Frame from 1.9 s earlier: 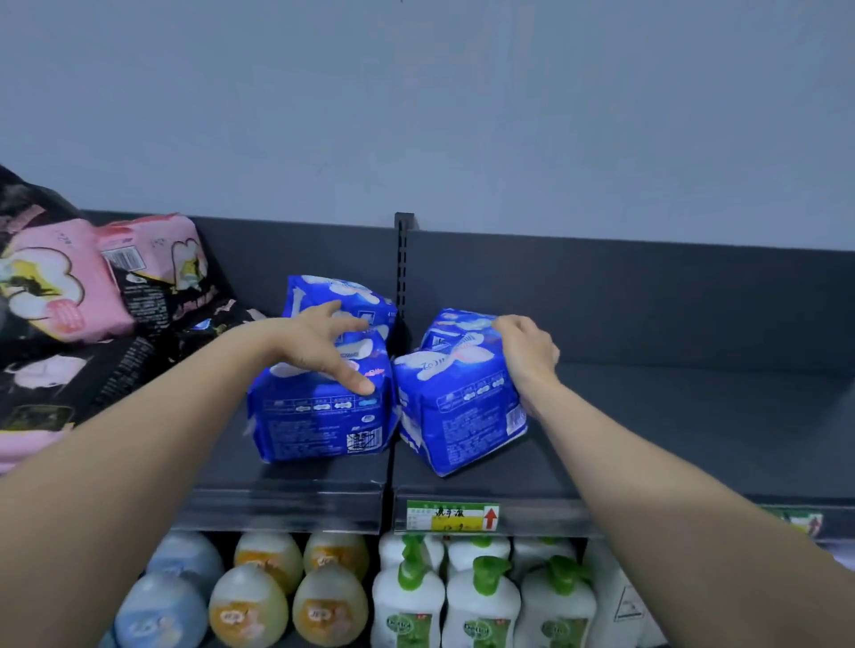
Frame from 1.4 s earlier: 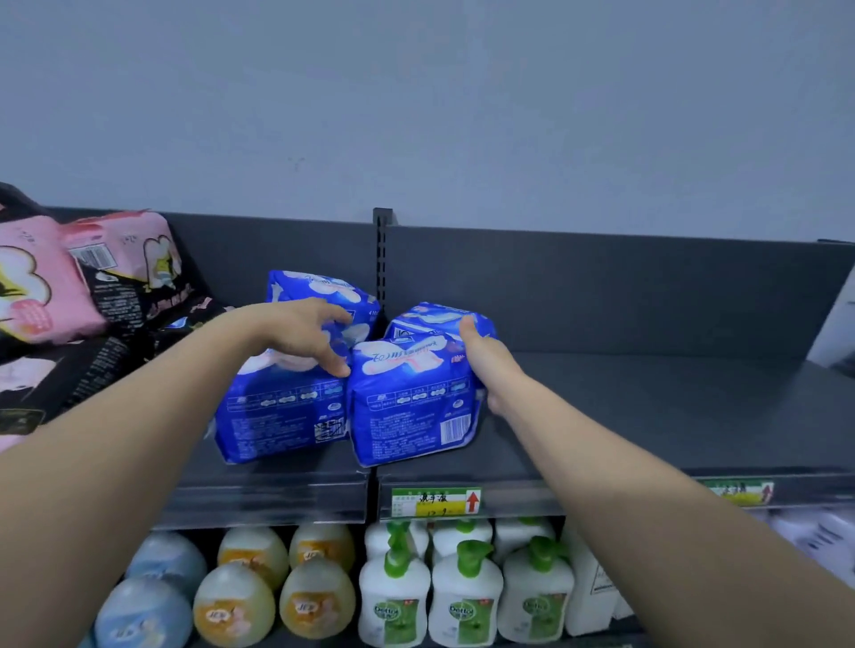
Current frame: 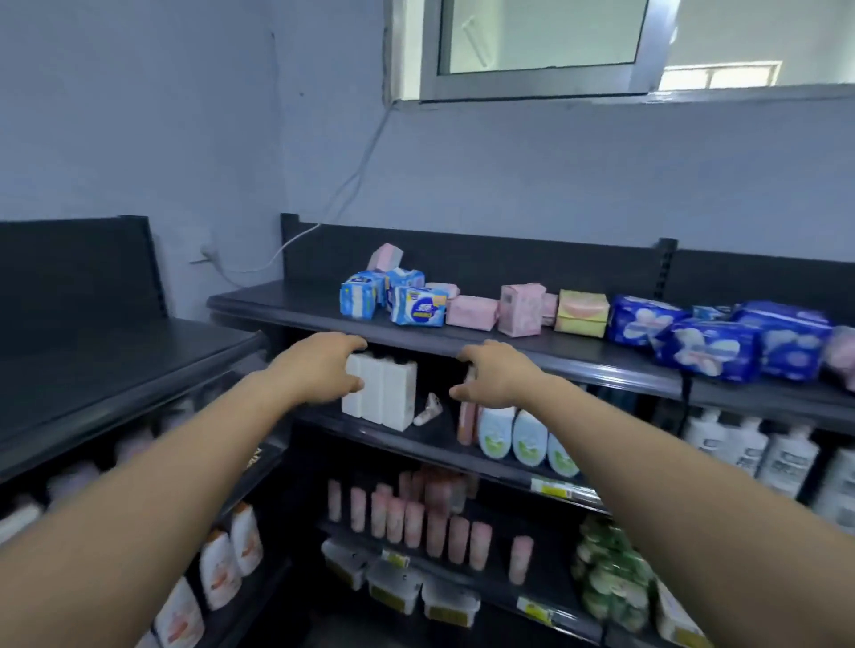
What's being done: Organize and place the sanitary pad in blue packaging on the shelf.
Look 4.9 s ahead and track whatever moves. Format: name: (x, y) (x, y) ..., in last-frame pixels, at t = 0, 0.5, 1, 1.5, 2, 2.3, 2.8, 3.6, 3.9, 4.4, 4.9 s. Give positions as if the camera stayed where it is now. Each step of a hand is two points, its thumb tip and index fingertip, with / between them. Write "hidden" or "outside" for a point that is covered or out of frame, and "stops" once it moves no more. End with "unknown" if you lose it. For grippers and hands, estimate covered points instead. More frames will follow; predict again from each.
dark blue butterfly sanitary pad pack: (708, 350) (708, 350) (708, 350) (715, 357) (707, 337) (663, 346) (692, 355) (677, 330) (708, 266) (664, 257) (519, 314)
dark blue butterfly sanitary pad pack: (644, 322) (644, 322) (644, 322) (644, 322) (644, 322) (644, 322) (644, 322) (653, 323) (688, 254) (661, 313) (525, 396)
dark blue pad pack with circle pictures: (784, 339) (784, 339) (784, 339) (784, 339) (784, 339) (784, 339) (774, 338) (787, 318) (815, 229) (747, 218) (603, 254)
dark blue butterfly sanitary pad pack: hidden outside outside outside outside outside outside outside outside (753, 300) (641, 345)
left hand: (363, 381)/(363, 339) (575, 355)/(575, 323) (673, 332)/(674, 308) (785, 354)/(775, 351) (727, 282)/(707, 297) (646, 311)/(658, 315) (699, 301)/(667, 320) (665, 293)/(663, 305) (684, 255)/(700, 263) (656, 265)/(676, 273) (514, 332)/(537, 327)
right hand: (450, 389)/(461, 361) (661, 379)/(674, 356) (753, 352)/(767, 341) outside outside outside (805, 307)/(796, 310) (834, 289)/(826, 287) outside (766, 240)/(773, 243) (625, 274)/(634, 277)

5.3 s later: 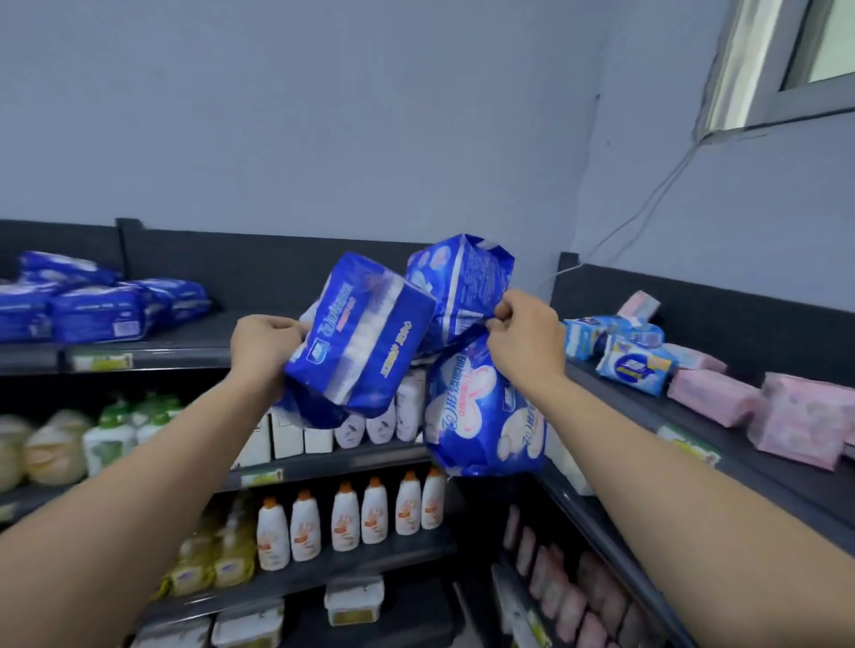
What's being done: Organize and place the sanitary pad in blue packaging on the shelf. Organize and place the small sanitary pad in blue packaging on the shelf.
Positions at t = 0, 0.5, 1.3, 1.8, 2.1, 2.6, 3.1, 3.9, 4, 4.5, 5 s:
dark blue butterfly sanitary pad pack: (363, 334) (179, 313) (47, 262) outside outside outside outside outside hidden hidden hidden
dark blue butterfly sanitary pad pack: (310, 398) (118, 363) (8, 205) outside (6, 218) (2, 226) (4, 226) (4, 226) hidden hidden hidden
dark blue pad pack with circle pictures: (461, 285) (265, 260) (142, 194) (124, 196) (136, 231) (113, 227) (121, 237) (121, 237) (121, 237) hidden hidden
dark blue butterfly sanitary pad pack: (484, 408) (288, 343) (166, 260) (86, 250) (73, 254) (55, 250) (54, 253) (57, 251) (57, 251) hidden hidden
left hand: (311, 333)/(313, 343) (126, 287)/(129, 308) (12, 215)/(14, 223) outside outside outside outside (183, 246)/(185, 239) (214, 266)/(218, 256) (358, 333)/(363, 320) (493, 354)/(497, 344)
right hand: (499, 316)/(502, 322) (306, 278)/(305, 281) (188, 213)/(185, 215) (139, 236)/(137, 234) (134, 254)/(121, 247) (122, 233)/(123, 242) (127, 239)/(123, 257) (240, 283)/(256, 276) (268, 294)/(285, 285) (415, 355)/(433, 345) (557, 392)/(582, 381)

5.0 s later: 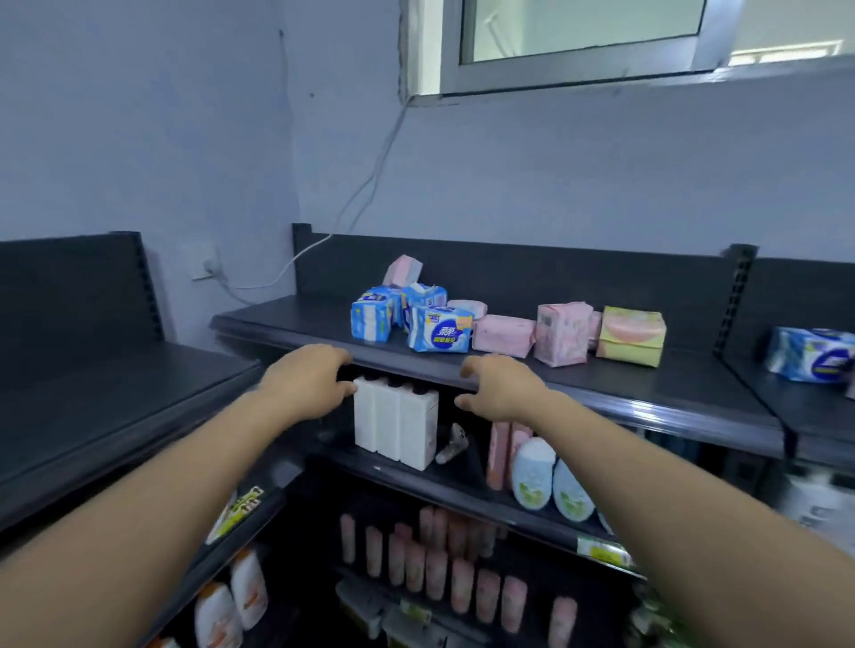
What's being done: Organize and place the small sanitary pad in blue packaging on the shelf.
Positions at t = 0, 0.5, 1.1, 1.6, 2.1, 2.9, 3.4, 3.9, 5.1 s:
small light blue pad pack: (440, 329) (440, 329) (440, 329) (422, 323) (392, 318) (354, 316) (326, 296) (127, 351) outside
small light blue pad pack: (374, 315) (374, 315) (374, 315) (374, 315) (365, 306) (327, 290) (289, 266) (38, 307) outside
small light blue pad pack: (423, 299) (423, 299) (423, 299) (423, 299) (423, 323) (403, 326) (378, 297) (235, 314) outside
small light blue pad pack: (393, 299) (393, 299) (393, 299) (393, 299) (385, 294) (372, 286) (353, 247) (150, 257) outside
left hand: (354, 382)/(346, 365) (475, 335)/(471, 326) (456, 335)/(451, 304) (422, 316)/(414, 309) (377, 318)/(379, 311) (337, 315)/(336, 307) (307, 297)/(307, 290) (88, 355)/(76, 350) outside
right hand: (455, 397)/(464, 372) (549, 356)/(558, 342) (519, 335)/(519, 323) (429, 291)/(432, 289) (404, 284)/(398, 286) (384, 294)/(384, 296) (364, 259)/(362, 265) (185, 273)/(179, 283) outside

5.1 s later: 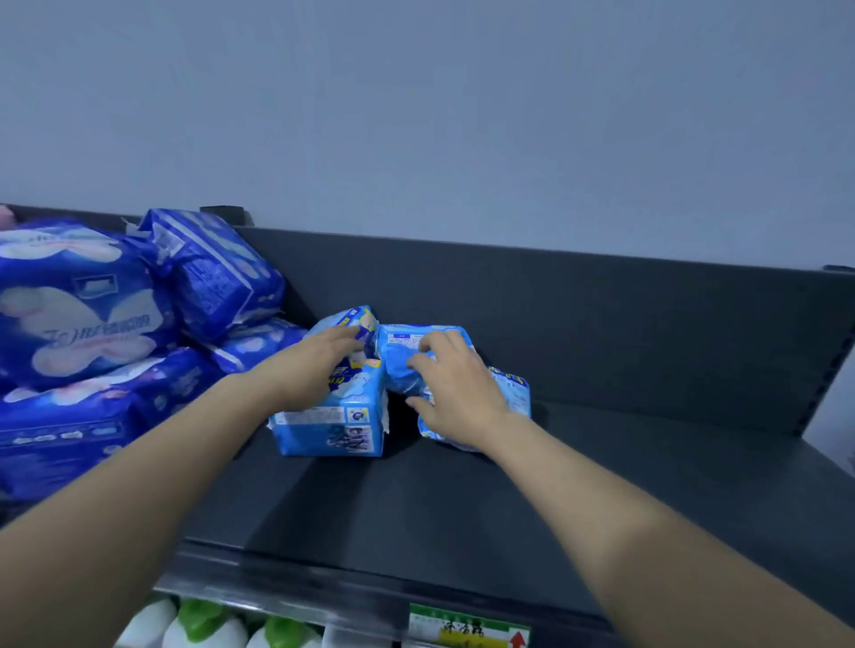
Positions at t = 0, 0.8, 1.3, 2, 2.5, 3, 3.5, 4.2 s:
small light blue pad pack: (331, 414) (314, 407) (316, 419) hidden hidden hidden hidden hidden
small light blue pad pack: (481, 405) (440, 422) (442, 425) (474, 463) hidden hidden hidden hidden
left hand: (321, 371)/(361, 346) (301, 413)/(345, 358) (380, 401)/(387, 337) outside/(854, 481) unknown
right hand: (413, 402)/(418, 375) (410, 441)/(433, 371) (445, 411)/(475, 375) outside unknown

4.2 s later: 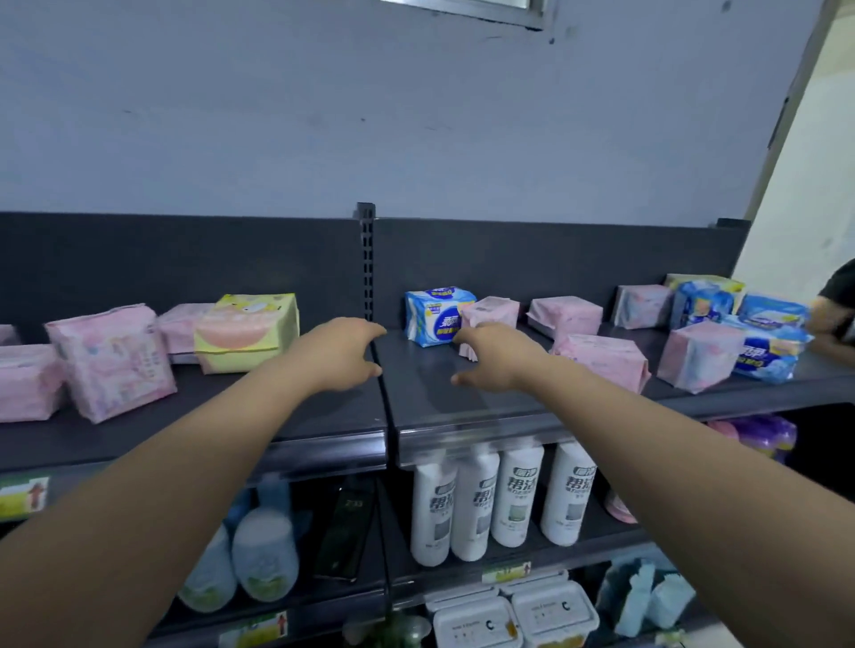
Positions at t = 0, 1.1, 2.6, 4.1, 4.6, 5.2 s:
small light blue pad pack: (438, 315) (439, 311) (717, 305) (679, 246) (634, 288) (501, 557)
small light blue pad pack: (700, 305) (700, 305) hidden (662, 239) (608, 232) (291, 465)
small light blue pad pack: (764, 351) (764, 351) (789, 348) (782, 273) (693, 256) (500, 356)
small light blue pad pack: (772, 315) (772, 315) (772, 315) (759, 288) hidden hidden
left hand: (380, 364)/(384, 324) (429, 298)/(423, 294) (704, 274)/(720, 276) (668, 215)/(678, 220) (636, 236)/(622, 238) (415, 479)/(383, 490)
right hand: (451, 376)/(458, 342) (503, 320)/(500, 297) (768, 351)/(734, 307) (734, 258)/(750, 269) (663, 233)/(653, 246) (495, 305)/(459, 308)

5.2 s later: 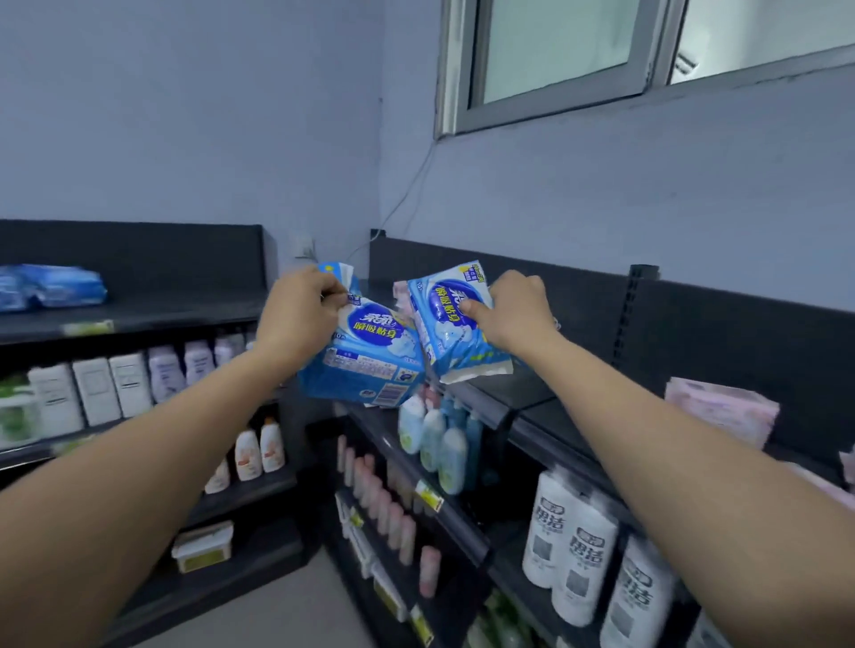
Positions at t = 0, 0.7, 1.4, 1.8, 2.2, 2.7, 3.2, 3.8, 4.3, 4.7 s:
small light blue pad pack: (367, 354) (121, 354) (41, 302) outside outside outside outside outside stops
small light blue pad pack: (334, 281) (102, 296) (2, 255) outside outside outside outside outside stops
small light blue pad pack: (457, 322) (192, 314) (109, 270) (64, 264) (17, 247) (14, 253) (5, 246) (27, 275) stops
small light blue pad pack: hidden hidden hidden (128, 255) (63, 232) (47, 242) (31, 235) (44, 256) stops
left hand: (338, 289)/(342, 296) (95, 300)/(102, 307) (7, 260)/(10, 265) outside outside outside outside outside outside outside
right hand: (458, 293)/(481, 304) (209, 295)/(240, 302) (111, 258)/(138, 267) (68, 255)/(91, 257) (26, 248)/(45, 246) (17, 251)/(23, 248) (16, 241)/(33, 250) (49, 276)/(63, 276) (62, 276)/(58, 274) (69, 277)/(69, 270)

